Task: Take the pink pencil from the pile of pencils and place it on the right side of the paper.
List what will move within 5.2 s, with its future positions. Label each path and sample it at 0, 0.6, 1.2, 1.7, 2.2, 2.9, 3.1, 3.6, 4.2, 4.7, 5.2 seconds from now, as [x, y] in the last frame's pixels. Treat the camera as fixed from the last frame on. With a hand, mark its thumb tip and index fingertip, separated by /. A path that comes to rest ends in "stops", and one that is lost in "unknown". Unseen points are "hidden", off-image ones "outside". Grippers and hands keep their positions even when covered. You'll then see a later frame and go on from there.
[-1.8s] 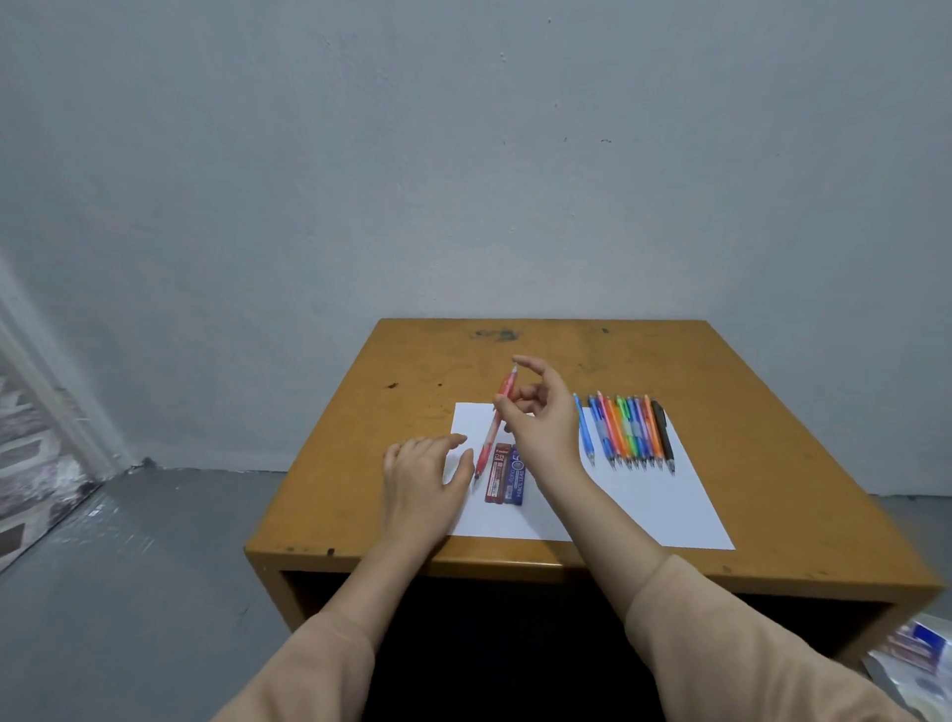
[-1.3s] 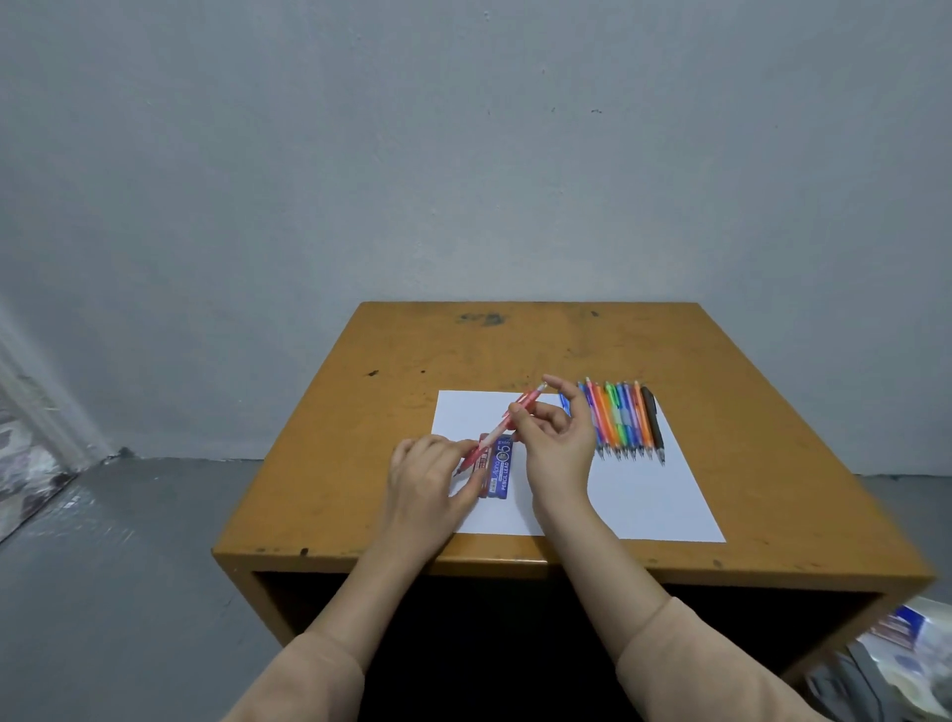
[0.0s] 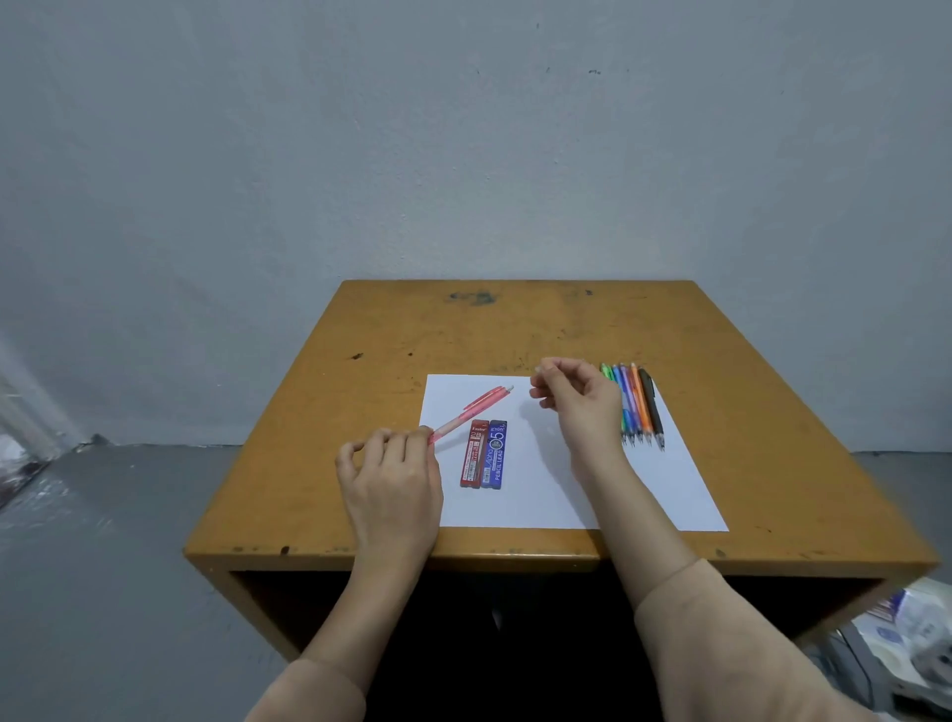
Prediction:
pink mechanical pencil: [460, 417] [456, 428] [453, 427] [453, 431] [451, 431] [451, 428] [452, 430] [454, 423] [453, 418] [499, 387] [534, 452]
small clear pencil cap: [535, 381] [513, 404] [516, 415] stops
tiny white pencil eraser: [512, 387] [509, 391] [506, 395] [508, 398] [531, 389] [519, 424] [517, 423] hidden hidden hidden [514, 425]
left hand: [418, 444]/[417, 434] [420, 453]/[418, 439] [418, 453]/[417, 441] [418, 454]/[418, 442] [417, 454]/[415, 444] [417, 456]/[414, 444] [417, 456]/[414, 444] [422, 451]/[419, 439] [434, 443]/[428, 437] [447, 454]/[431, 441] [445, 445]/[426, 408]
right hand: [548, 365]/[541, 364] [517, 403]/[516, 404] [518, 407]/[522, 389] [515, 398]/[511, 387] [538, 386]/[534, 383] [527, 410]/[525, 411] [525, 411]/[525, 410] [513, 394]/[513, 367] [470, 396]/[512, 348] [514, 361]/[536, 321] [537, 414]/[533, 384]

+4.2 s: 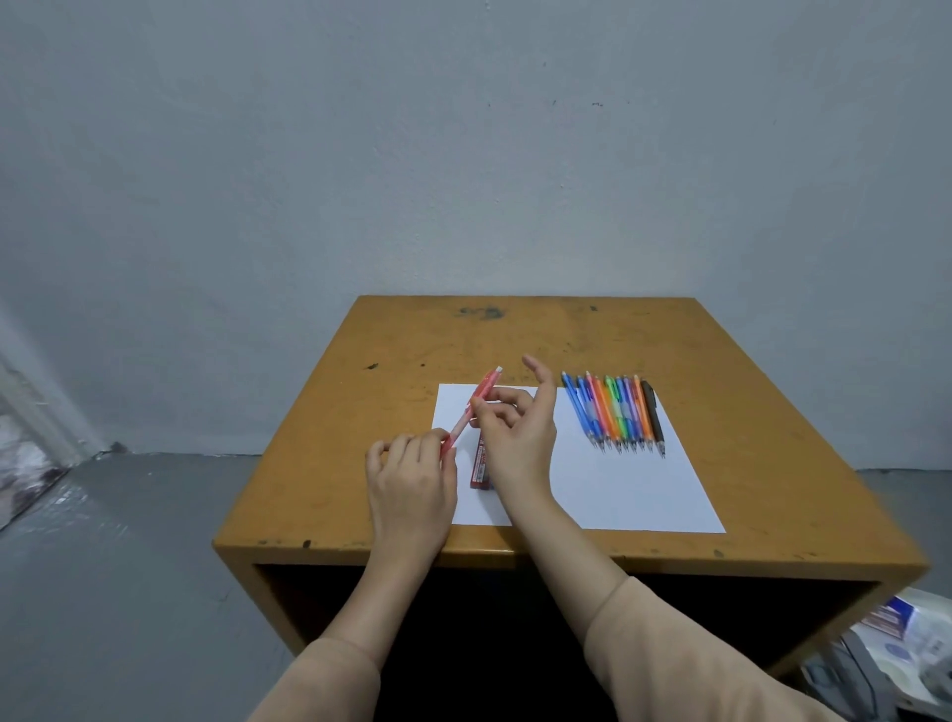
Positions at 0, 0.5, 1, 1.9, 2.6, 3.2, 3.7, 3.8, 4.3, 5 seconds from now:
pink mechanical pencil: [467, 415] [509, 387] [541, 452] [538, 472] stops
red lead refill case: [480, 462] [480, 462] [480, 462] [480, 462] [483, 455] [490, 440] [500, 438] [498, 442] stops
left hand: [446, 445]/[440, 440] [458, 456]/[443, 445] [457, 449]/[439, 414] [459, 447]/[440, 419] [459, 447]/[440, 419] [457, 442]/[442, 419] [498, 466]/[482, 435] [494, 463]/[482, 437] stops
right hand: [481, 401]/[520, 357] [522, 369]/[543, 332] [543, 421]/[540, 393] [510, 413]/[510, 394] [468, 466]/[485, 423] [497, 417]/[490, 395] [519, 420]/[516, 398] [517, 426]/[515, 399] [523, 435]/[519, 408] [530, 434]/[518, 419]

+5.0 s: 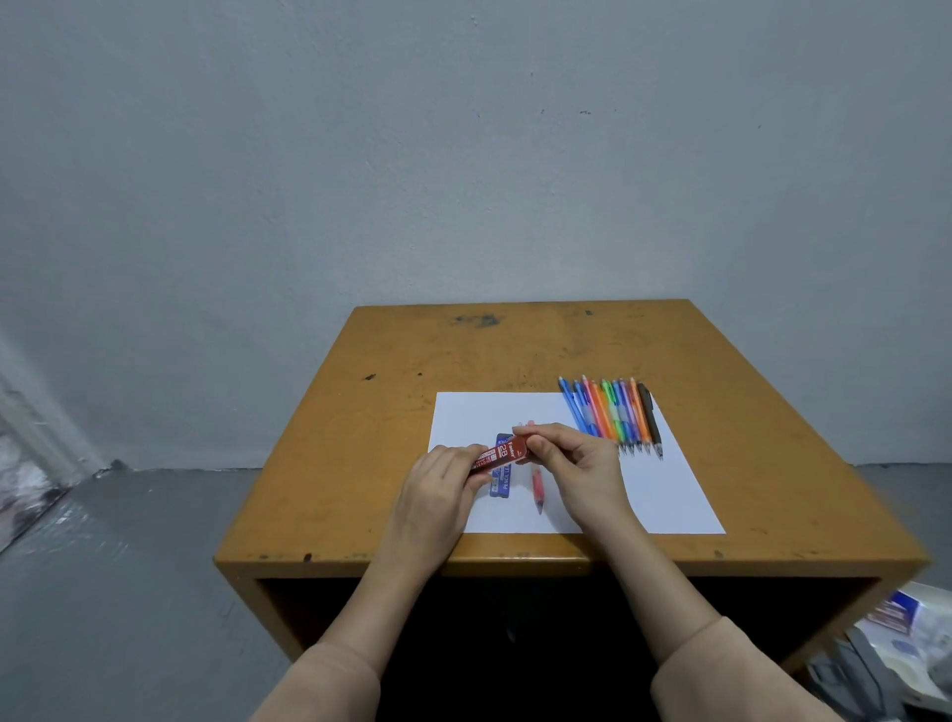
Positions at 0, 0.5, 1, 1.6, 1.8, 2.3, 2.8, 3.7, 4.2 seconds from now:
red lead refill case: [500, 454] [506, 442] [553, 417] [490, 444] [491, 442] [490, 446] [496, 441] [489, 451] [509, 437]
left hand: [489, 466]/[477, 450] [496, 467]/[480, 449] [476, 444]/[487, 425] [430, 446]/[485, 452] [434, 445]/[490, 453] [438, 444]/[494, 458] [439, 446]/[492, 458] [485, 468]/[489, 469] [481, 467]/[485, 467]
right hand: [527, 440]/[515, 426] [517, 444]/[509, 420] [539, 427]/[523, 374] [535, 461]/[484, 416] [536, 468]/[484, 417] [528, 454]/[484, 419] [530, 453]/[488, 388] [524, 460]/[485, 429] [542, 445]/[507, 417]

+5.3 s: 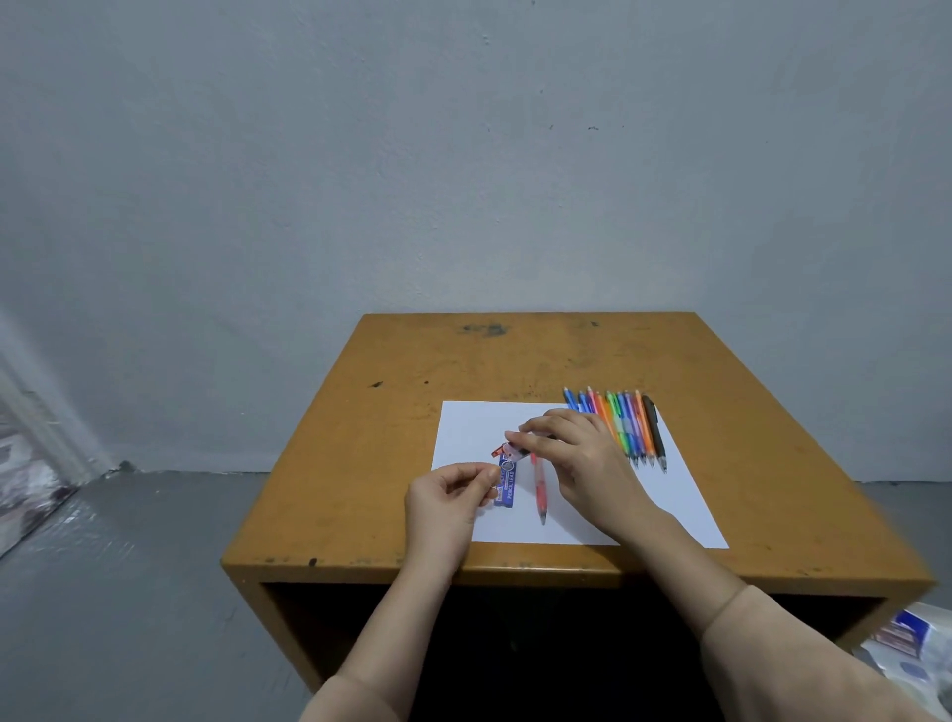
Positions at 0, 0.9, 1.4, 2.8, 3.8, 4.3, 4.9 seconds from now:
red lead refill case: [513, 450] [523, 420] [509, 410] [464, 439] [470, 464] stops
left hand: [492, 468]/[492, 466] [409, 463]/[411, 459] [388, 455]/[389, 452] [387, 456]/[387, 452] [386, 454]/[386, 450] [389, 456]/[387, 456] [392, 460]/[392, 460]
right hand: [543, 460]/[512, 432] [526, 432]/[510, 396] [504, 430]/[509, 373] [468, 431]/[451, 399] [472, 439]/[468, 416] [487, 414]/[484, 393] [538, 457]/[548, 439]

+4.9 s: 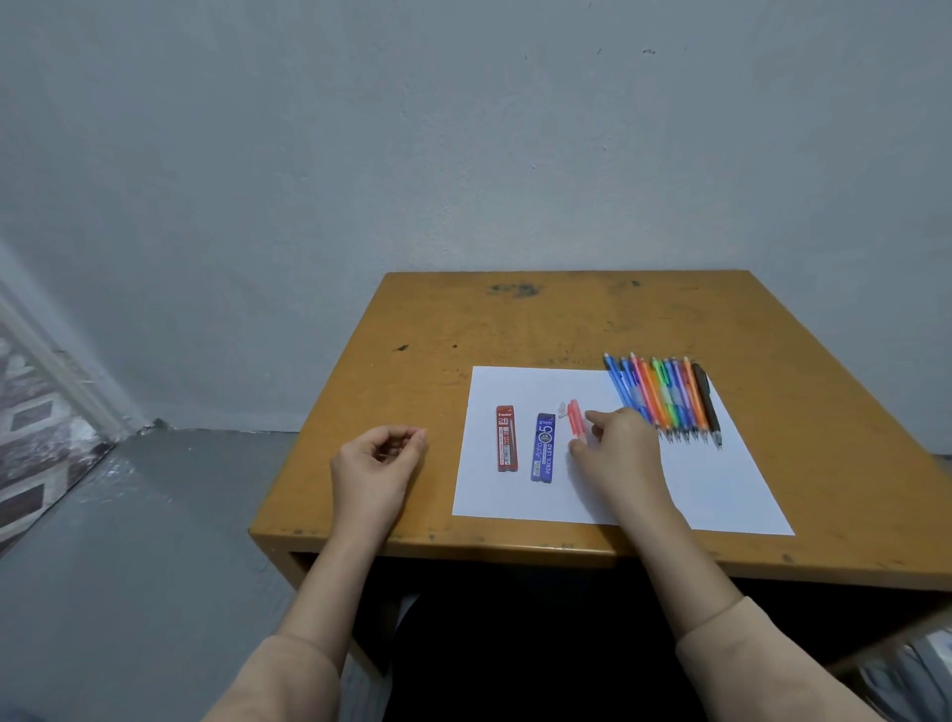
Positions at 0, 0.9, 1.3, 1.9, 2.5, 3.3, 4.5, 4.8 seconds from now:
pink mechanical pencil: [580, 436] [567, 414] [547, 427] [544, 442] [539, 444] stops
thin pencil lead: hidden [465, 420] [469, 433] [469, 439] stops
left hand: [422, 430]/[422, 430] [426, 432]/[428, 430] [435, 441]/[439, 439] [440, 444]/[444, 441] stops
right hand: [578, 430]/[589, 410] [557, 409]/[549, 381] [545, 429]/[515, 394] [521, 433]/[491, 415] [520, 439]/[486, 424] [511, 439]/[491, 420] stops

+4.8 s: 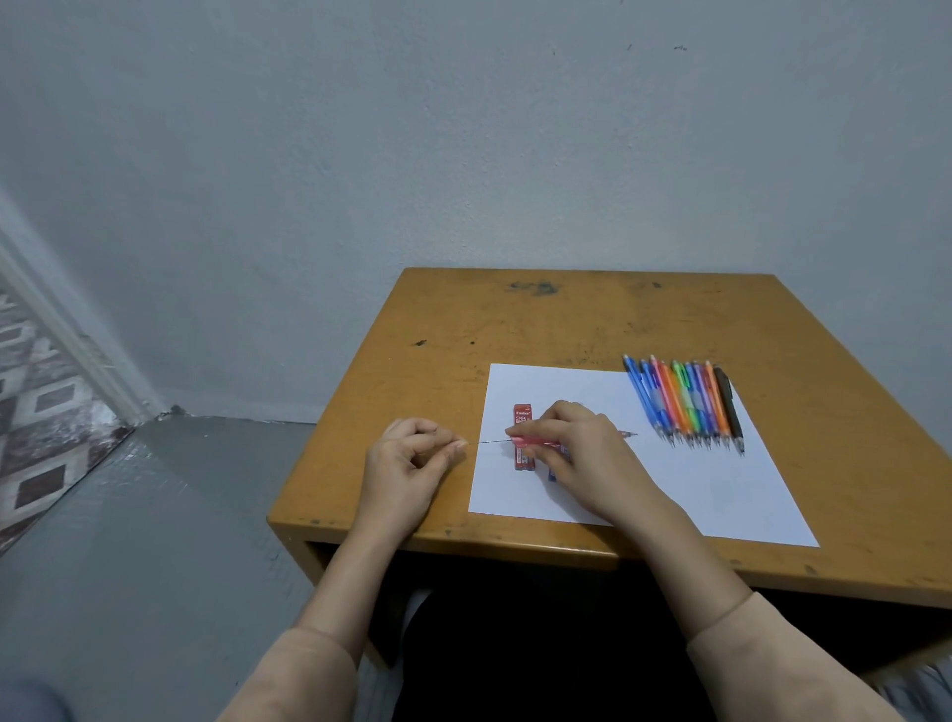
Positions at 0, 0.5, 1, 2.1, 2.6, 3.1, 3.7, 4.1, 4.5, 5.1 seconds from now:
pink mechanical pencil: [559, 442] [555, 442] [558, 436] [586, 424] [537, 395] [510, 408] [490, 405] [494, 405] [507, 412] [515, 415]
tiny white pencil eraser: hidden hidden hidden hidden hidden hidden hidden [584, 416] [567, 381] [570, 375]
left hand: [462, 445]/[467, 438] [466, 442]/[470, 434] [472, 423]/[469, 406] [510, 441]/[516, 410] [527, 450]/[515, 415] [491, 442]/[485, 416] [477, 438]/[469, 413] [480, 438]/[472, 414] [484, 441]/[482, 417] [488, 447]/[486, 422]
right hand: [530, 439]/[505, 422] [522, 440]/[503, 414] [525, 431]/[512, 409] [551, 413]/[541, 391] [541, 360]/[545, 338] [567, 370]/[566, 348] [582, 401]/[595, 417] [591, 408]/[589, 417] [576, 378]/[572, 380] [575, 374]/[569, 374]

